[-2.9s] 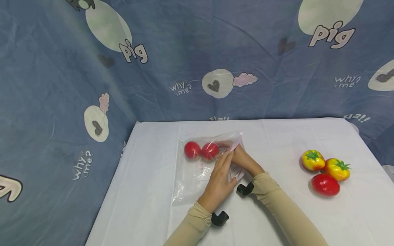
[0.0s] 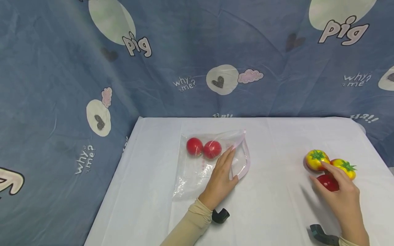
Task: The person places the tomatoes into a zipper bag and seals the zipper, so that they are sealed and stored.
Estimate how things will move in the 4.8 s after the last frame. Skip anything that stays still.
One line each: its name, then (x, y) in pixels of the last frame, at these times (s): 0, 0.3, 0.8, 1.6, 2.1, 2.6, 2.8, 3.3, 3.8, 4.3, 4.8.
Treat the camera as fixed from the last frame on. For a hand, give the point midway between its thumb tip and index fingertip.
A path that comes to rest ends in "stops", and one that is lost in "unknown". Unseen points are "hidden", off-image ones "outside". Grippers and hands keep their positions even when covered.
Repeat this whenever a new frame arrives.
oval red tomato: (328, 183) (329, 184) (329, 185) (328, 184) (328, 184) (326, 183) (324, 182) (315, 181) (306, 179) (297, 176) (286, 171)
right hand: (310, 169) (314, 171) (322, 177) (318, 178) (318, 178) (317, 178) (314, 177) (307, 176) (299, 175) (290, 173) (279, 170)

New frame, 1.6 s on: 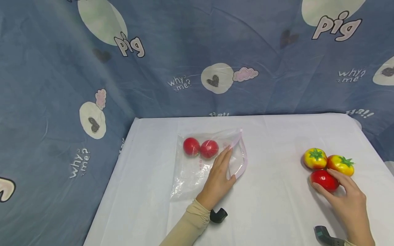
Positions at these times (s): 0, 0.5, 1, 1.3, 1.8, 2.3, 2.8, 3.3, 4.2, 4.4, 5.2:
oval red tomato: (324, 180) (324, 180) (323, 180) (320, 179) (312, 178) (302, 176) (293, 173) (282, 169) (262, 161) (258, 161) (244, 157)
right hand: (314, 175) (315, 174) (314, 174) (311, 174) (304, 173) (295, 172) (287, 170) (276, 168) (256, 161) (252, 160) (237, 156)

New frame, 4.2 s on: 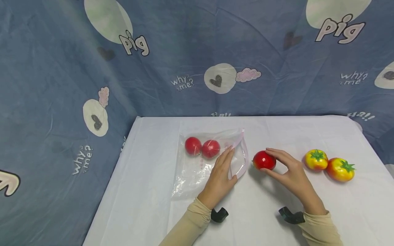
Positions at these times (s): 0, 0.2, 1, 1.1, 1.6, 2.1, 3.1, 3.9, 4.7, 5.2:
red tomato: (211, 148) (211, 148) (211, 148) (211, 148) (211, 148) (211, 148) (211, 148) (206, 150) (202, 149) (203, 149)
oval red tomato: (264, 161) (260, 161) (246, 157) (244, 156) (239, 153) (236, 151) (229, 151) (224, 150) (220, 147) (221, 147)
right hand: (258, 161) (254, 160) (239, 156) (237, 155) (231, 152) (227, 151) (227, 153) (224, 149) (220, 145) (221, 146)

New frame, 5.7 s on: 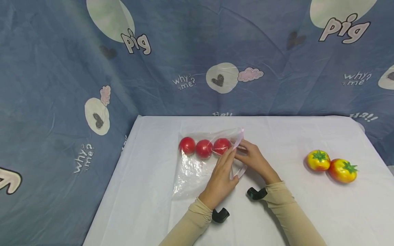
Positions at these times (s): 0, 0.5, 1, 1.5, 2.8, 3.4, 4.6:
small yellow-red tomato with green stem: (318, 161) (318, 161) (318, 161) (318, 161) (318, 161) (318, 160) (303, 158)
right hand: (226, 148) (232, 150) (245, 150) (255, 149) (294, 149) (305, 155) (290, 153)

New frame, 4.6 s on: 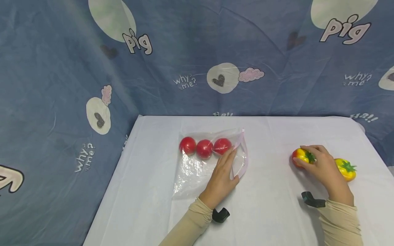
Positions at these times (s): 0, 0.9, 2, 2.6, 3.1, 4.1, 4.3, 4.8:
small yellow-red tomato with green stem: (303, 158) (302, 159) (303, 159) (290, 157) (280, 156) (251, 156) (245, 155) (241, 156)
right hand: (290, 153) (291, 153) (293, 158) (283, 156) (274, 155) (246, 155) (240, 153) (234, 155)

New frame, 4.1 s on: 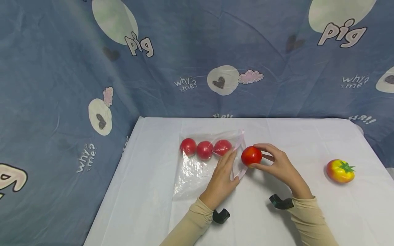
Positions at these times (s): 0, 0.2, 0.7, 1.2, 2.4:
small yellow-red tomato with green stem: (251, 156) (245, 156) (241, 157) (239, 158) (236, 161)
right hand: (246, 156) (240, 155) (234, 157) stops

